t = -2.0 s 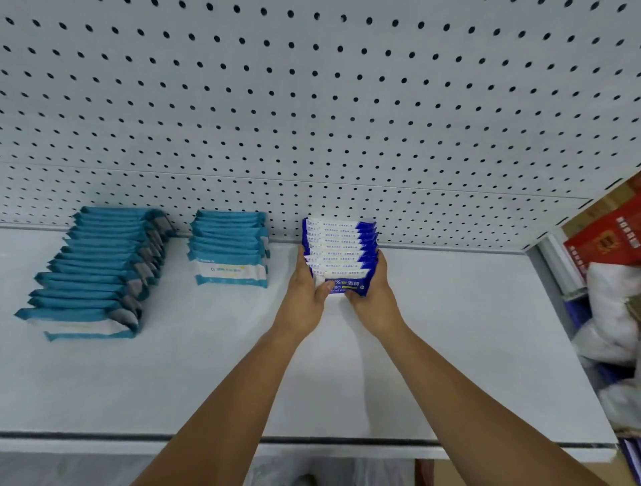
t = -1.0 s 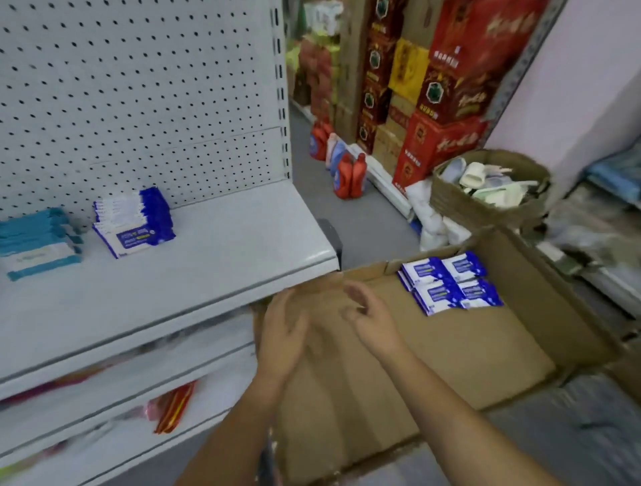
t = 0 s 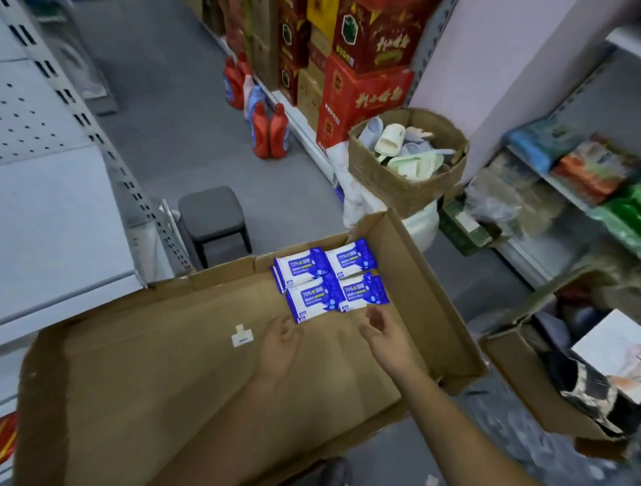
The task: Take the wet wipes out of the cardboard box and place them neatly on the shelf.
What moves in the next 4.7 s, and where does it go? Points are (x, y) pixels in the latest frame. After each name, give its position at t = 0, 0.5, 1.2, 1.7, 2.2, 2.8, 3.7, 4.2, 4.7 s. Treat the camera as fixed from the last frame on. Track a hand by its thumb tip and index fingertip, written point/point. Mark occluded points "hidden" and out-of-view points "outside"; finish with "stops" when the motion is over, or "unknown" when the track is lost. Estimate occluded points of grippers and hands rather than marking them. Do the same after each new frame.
blue and white wet wipes pack: (314, 299) (312, 298) (257, 325) outside outside outside outside outside outside
blue and white wet wipes pack: (362, 292) (356, 291) (333, 306) (105, 444) outside outside outside outside outside
left hand: (298, 328)/(294, 317) (306, 290)/(288, 292) (256, 331)/(248, 329) outside outside outside outside outside outside
right hand: (360, 326)/(364, 310) (362, 285)/(372, 281) (335, 305)/(340, 300) (99, 462)/(116, 435) outside outside outside outside outside

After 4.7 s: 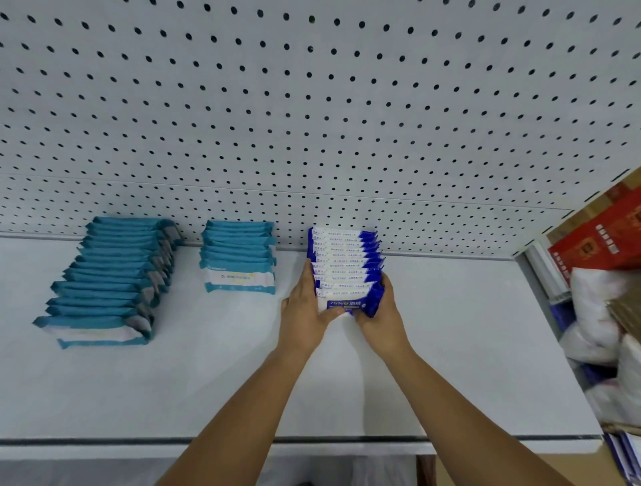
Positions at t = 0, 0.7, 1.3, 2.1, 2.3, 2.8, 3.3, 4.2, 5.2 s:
blue and white wet wipes pack: outside outside outside outside outside outside outside outside (306, 382)
blue and white wet wipes pack: outside outside outside outside outside outside outside outside (352, 317)
left hand: (353, 302)/(316, 259) outside/(431, 415) outside outside outside outside outside outside (285, 397)/(280, 382)
right hand: (353, 309)/(371, 270) outside/(522, 439) outside outside outside outside outside outside (364, 318)/(377, 305)

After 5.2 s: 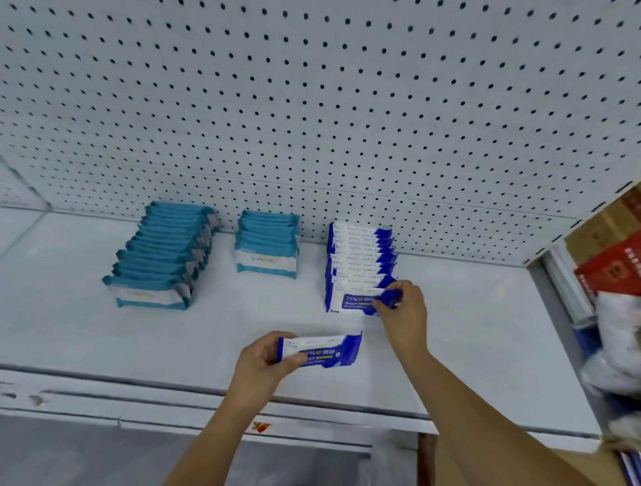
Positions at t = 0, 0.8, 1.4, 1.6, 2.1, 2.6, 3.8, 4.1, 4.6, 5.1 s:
blue and white wet wipes pack: (319, 351) (360, 304) stops
left hand: (301, 358)/(297, 345) (347, 298)/(325, 267) (348, 308)/(310, 277) (394, 380)/(368, 336) outside outside outside/(631, 480) outside outside outside
right hand: (374, 302)/(387, 291) (371, 308)/(389, 277) (407, 346)/(431, 312) (471, 420)/(485, 384) outside outside outside outside outside outside

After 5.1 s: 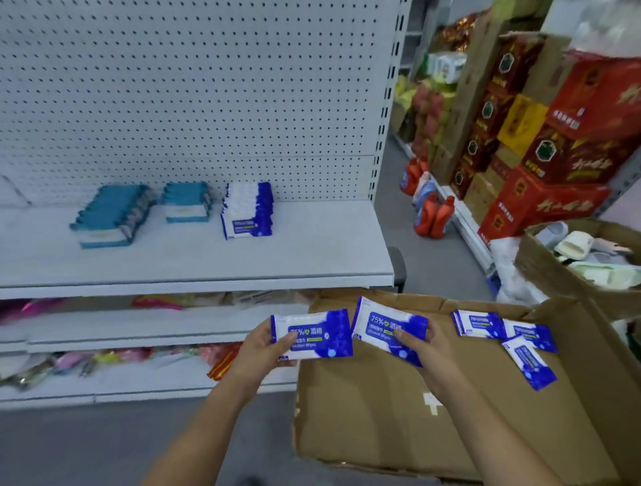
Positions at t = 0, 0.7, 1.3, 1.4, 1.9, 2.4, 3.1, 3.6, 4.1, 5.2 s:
blue and white wet wipes pack: (311, 335) (208, 250) (242, 219) (245, 217) (253, 208) (273, 199) (307, 196) stops
blue and white wet wipes pack: (389, 330) (286, 242) (297, 196) (297, 194) (299, 191) (293, 177) (293, 177) (293, 177) hidden hidden
left hand: (296, 334)/(294, 325) (190, 240)/(192, 234) (227, 210)/(229, 201) (230, 210)/(232, 201) (237, 196)/(239, 193) (260, 188)/(259, 186) (259, 194)/(255, 183) (260, 200)/(257, 185) (269, 206)/(268, 187) (466, 473)/(467, 432)
right hand: (393, 332)/(402, 322) (288, 240)/(295, 234) (301, 195)/(305, 188) (301, 193)/(304, 186) (300, 186)/(314, 183) (288, 185)/(288, 186) (309, 197)/(313, 192) (305, 192)/(319, 186) (297, 218)/(311, 206) outside

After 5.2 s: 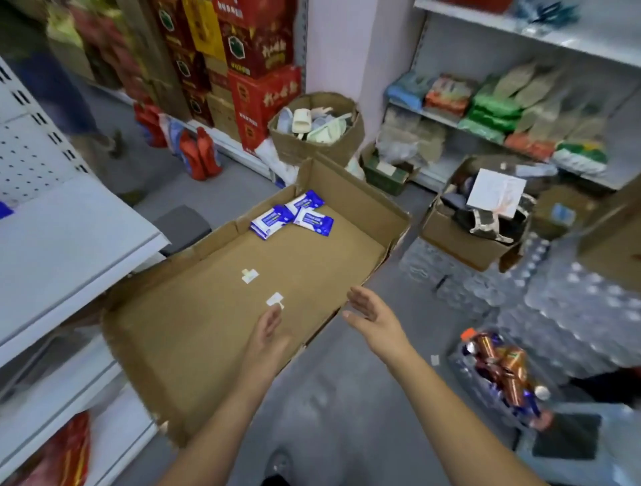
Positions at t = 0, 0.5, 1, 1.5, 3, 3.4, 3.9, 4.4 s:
blue and white wet wipes pack: (271, 220) (271, 220) (271, 220) (270, 223) outside outside outside outside
blue and white wet wipes pack: (314, 221) (314, 221) (314, 221) (315, 218) (42, 385) outside outside outside
left hand: (291, 331)/(283, 304) (306, 251)/(293, 243) (284, 222)/(273, 224) (271, 224)/(260, 229) outside outside outside outside
right hand: (343, 314)/(349, 290) (340, 243)/(344, 229) (322, 217)/(323, 214) (318, 220)/(322, 215) (29, 387)/(69, 358) outside outside outside

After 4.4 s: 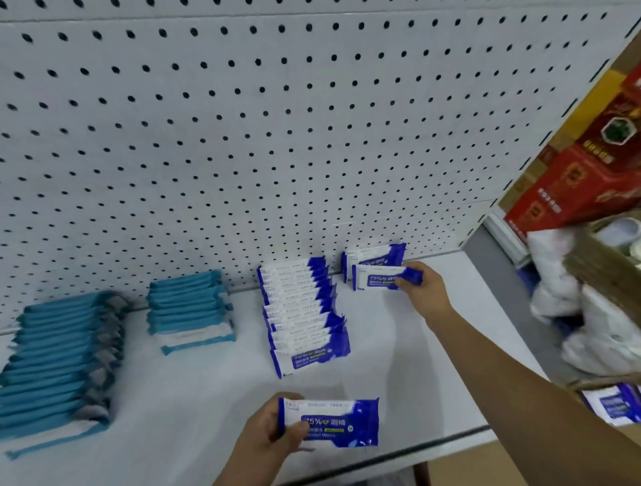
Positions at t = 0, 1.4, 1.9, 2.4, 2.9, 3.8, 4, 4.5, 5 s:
blue and white wet wipes pack: (329, 423) (406, 346) (387, 271) (379, 267) (376, 272) (376, 272) (376, 272) (376, 272) hidden
blue and white wet wipes pack: (387, 278) (380, 262) (380, 262) (377, 257) (380, 259) hidden hidden hidden hidden
left hand: (310, 426)/(302, 408) (384, 384)/(366, 350) (398, 336)/(361, 299) (377, 279)/(339, 264) (380, 280)/(339, 265) outside outside outside outside
right hand: (401, 285)/(402, 274) (424, 354)/(425, 337) (396, 275)/(410, 259) (391, 278)/(397, 251) (401, 281)/(421, 257) outside outside outside outside

